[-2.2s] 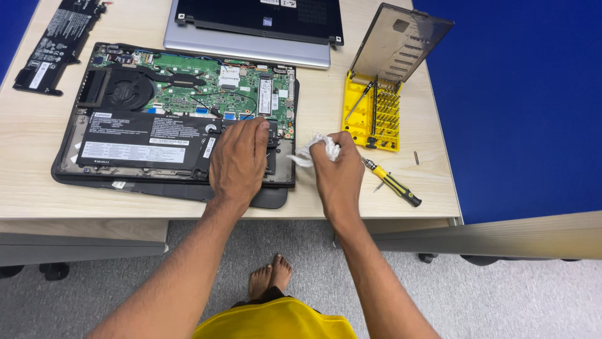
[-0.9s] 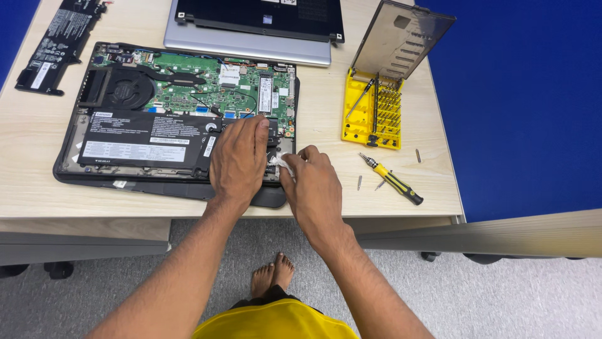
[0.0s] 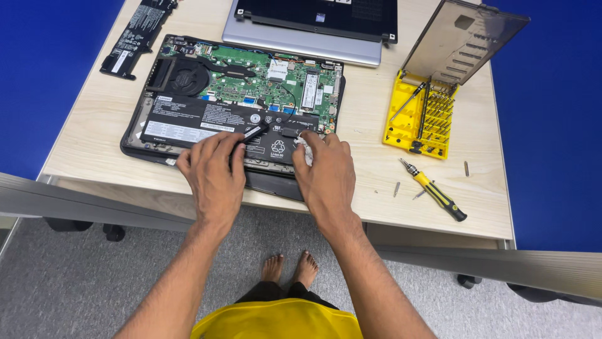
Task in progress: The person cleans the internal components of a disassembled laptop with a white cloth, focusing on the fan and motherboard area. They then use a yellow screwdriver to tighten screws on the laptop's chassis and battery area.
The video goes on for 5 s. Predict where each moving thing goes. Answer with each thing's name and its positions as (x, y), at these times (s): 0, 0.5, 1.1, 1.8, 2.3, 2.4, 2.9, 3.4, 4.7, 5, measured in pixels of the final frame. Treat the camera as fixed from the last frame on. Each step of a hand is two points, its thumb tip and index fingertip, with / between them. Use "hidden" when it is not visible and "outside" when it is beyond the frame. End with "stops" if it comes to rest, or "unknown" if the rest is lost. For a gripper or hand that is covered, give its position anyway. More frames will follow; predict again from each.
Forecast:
crumpled white cloth: (303, 147) (324, 147) (306, 164) (314, 158) (324, 135) (316, 132) (319, 139) (320, 136) (315, 156) (310, 162)
small black speaker module with white label: (250, 134) (238, 110) stops
left hand: (241, 148)/(239, 138) (228, 122)/(233, 109) (256, 155)/(260, 140) (272, 155)/(282, 144) (281, 156)/(290, 142) stops
right hand: (299, 147)/(303, 134) (316, 143)/(329, 139) (297, 168)/(310, 156) (307, 161)/(317, 154) (323, 137)/(329, 125) (317, 141)/(321, 127) (315, 143)/(322, 130) (320, 141)/(324, 125) (310, 160)/(321, 144) (304, 168)/(319, 152)

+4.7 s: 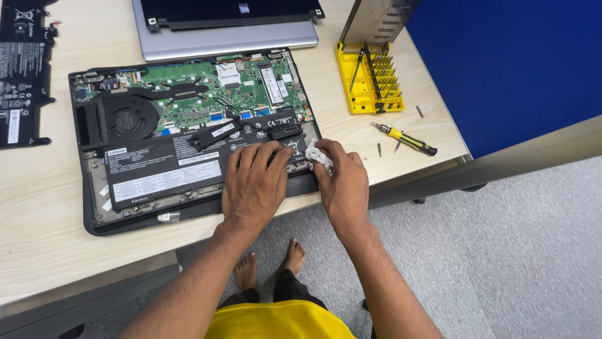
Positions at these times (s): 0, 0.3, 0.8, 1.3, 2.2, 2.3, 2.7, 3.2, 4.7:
crumpled white cloth: (319, 156) (316, 163) (320, 165) (322, 174) (301, 183) (289, 184) (286, 183) (268, 190) (281, 194)
left hand: (283, 167)/(288, 150) (284, 168)/(287, 151) (284, 169)/(287, 153) (276, 171)/(282, 156) (247, 185)/(246, 168) (248, 185)/(248, 170) (248, 187)/(249, 170) (246, 191)/(245, 171) (220, 204)/(223, 182)
right hand: (315, 162)/(319, 143) (314, 172)/(320, 152) (316, 176)/(324, 155) (319, 170)/(327, 163) (295, 191)/(305, 171) (283, 195)/(291, 177) (287, 192)/(291, 177) (270, 200)/(273, 184) (271, 192)/(281, 179)

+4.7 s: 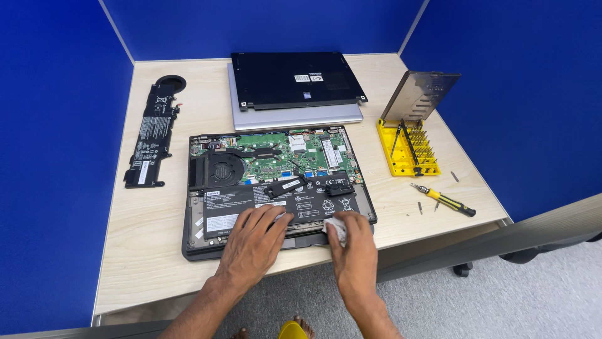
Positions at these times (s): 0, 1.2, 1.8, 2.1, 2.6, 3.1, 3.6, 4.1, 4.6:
crumpled white cloth: (336, 229) (311, 231) (304, 236) (309, 233) (317, 232) (319, 235) (313, 233) (315, 228) (370, 228)
left hand: (284, 234)/(287, 216) (280, 236)/(284, 214) (274, 233)/(281, 215) (273, 232)/(282, 215) (243, 234)/(247, 219) (223, 241)/(228, 223) (222, 240)/(227, 223) (220, 239)/(225, 222) (284, 239)/(295, 226)
right hand: (328, 226)/(336, 217) (302, 226)/(307, 220) (294, 231)/(299, 223) (298, 229)/(304, 221) (303, 227)/(310, 217) (302, 232)/(308, 225) (298, 231)/(303, 223) (304, 228)/(306, 223) (369, 221)/(370, 219)

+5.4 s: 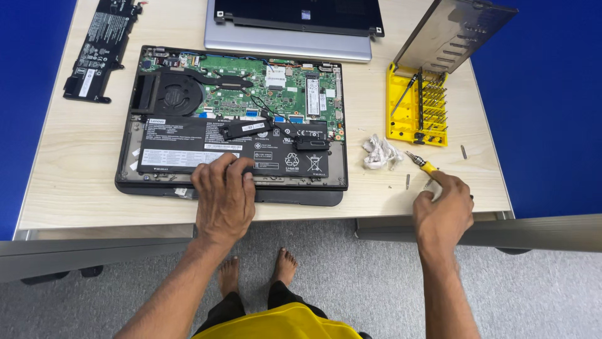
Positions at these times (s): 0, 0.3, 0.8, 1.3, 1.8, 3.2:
yellow and black screwdriver: (436, 175) (442, 179) (451, 160) (265, 190) (262, 163) (253, 163)
left hand: (249, 177)/(248, 162) (244, 179)/(248, 163) (232, 182)/(237, 167) (203, 180)/(207, 165) (214, 184)/(212, 166) (214, 184)/(212, 165)
right hand: (429, 190)/(436, 172) (436, 188)/(449, 171) (447, 167)/(456, 161) (266, 184)/(274, 162) (264, 168)/(261, 168) (255, 166)/(255, 178)

